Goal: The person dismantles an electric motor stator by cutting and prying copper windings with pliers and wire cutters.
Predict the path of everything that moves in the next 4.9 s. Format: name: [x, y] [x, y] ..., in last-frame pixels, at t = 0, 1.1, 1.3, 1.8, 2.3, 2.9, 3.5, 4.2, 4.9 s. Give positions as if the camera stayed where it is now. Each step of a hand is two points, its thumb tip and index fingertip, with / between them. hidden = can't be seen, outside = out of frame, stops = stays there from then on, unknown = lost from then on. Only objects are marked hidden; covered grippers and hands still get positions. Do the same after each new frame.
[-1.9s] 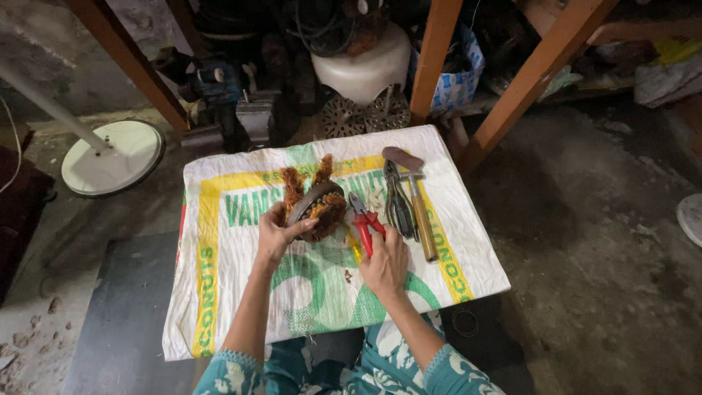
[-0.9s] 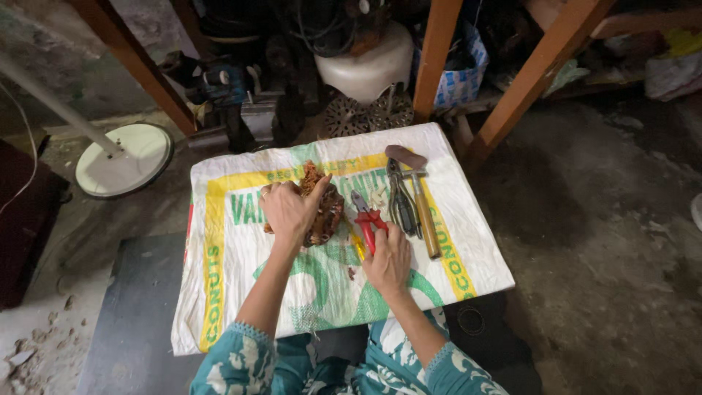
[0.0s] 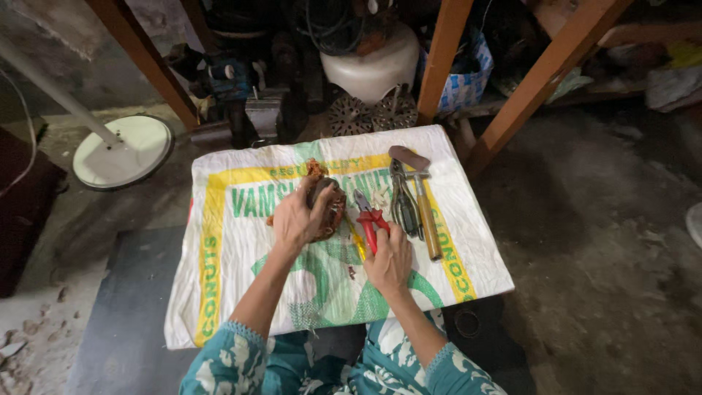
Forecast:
red-handled wire cutters: [371, 222] [364, 227] [357, 229] [356, 231] [354, 230] [350, 225] [351, 224] [350, 224] [355, 231]
right hand: [369, 245]/[378, 234] [362, 243]/[370, 236] [359, 247]/[364, 238] [362, 253]/[366, 238] [366, 254]/[371, 239] [356, 245]/[363, 229] [356, 244]/[363, 236] [361, 244]/[368, 236] [367, 243]/[373, 239]

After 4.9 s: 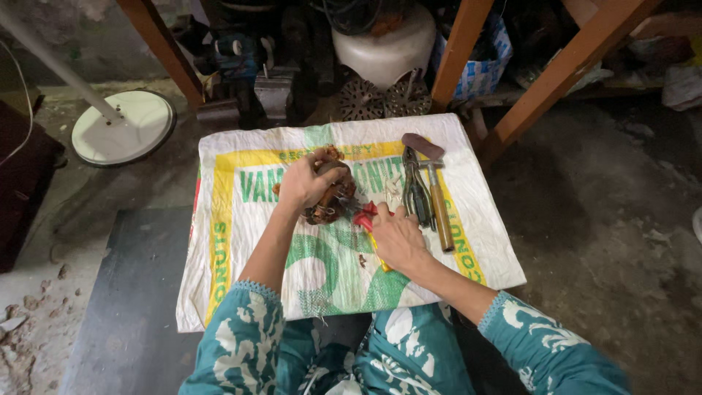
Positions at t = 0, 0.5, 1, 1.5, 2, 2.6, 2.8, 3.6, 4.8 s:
right hand: [378, 230]/[384, 226] [380, 229]/[378, 224] [385, 238]/[385, 220] [384, 243]/[384, 225] [385, 241]/[386, 230] [382, 240]/[382, 232] [376, 236]/[380, 231] stops

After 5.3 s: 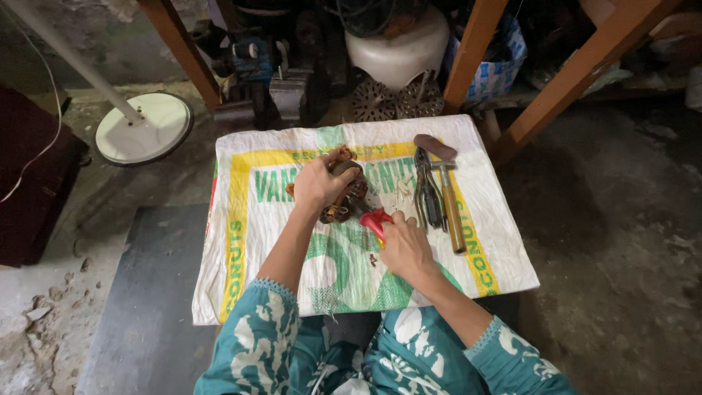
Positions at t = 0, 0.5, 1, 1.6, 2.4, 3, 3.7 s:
red-handled wire cutters: [376, 221] [404, 218] [413, 210] [363, 221] [370, 217] [392, 221] [411, 233]
right hand: [390, 242]/[389, 237] [416, 242]/[417, 236] [416, 244]/[424, 226] [374, 241]/[374, 235] [382, 233]/[385, 233] [384, 240]/[406, 229] [367, 221]/[352, 195]

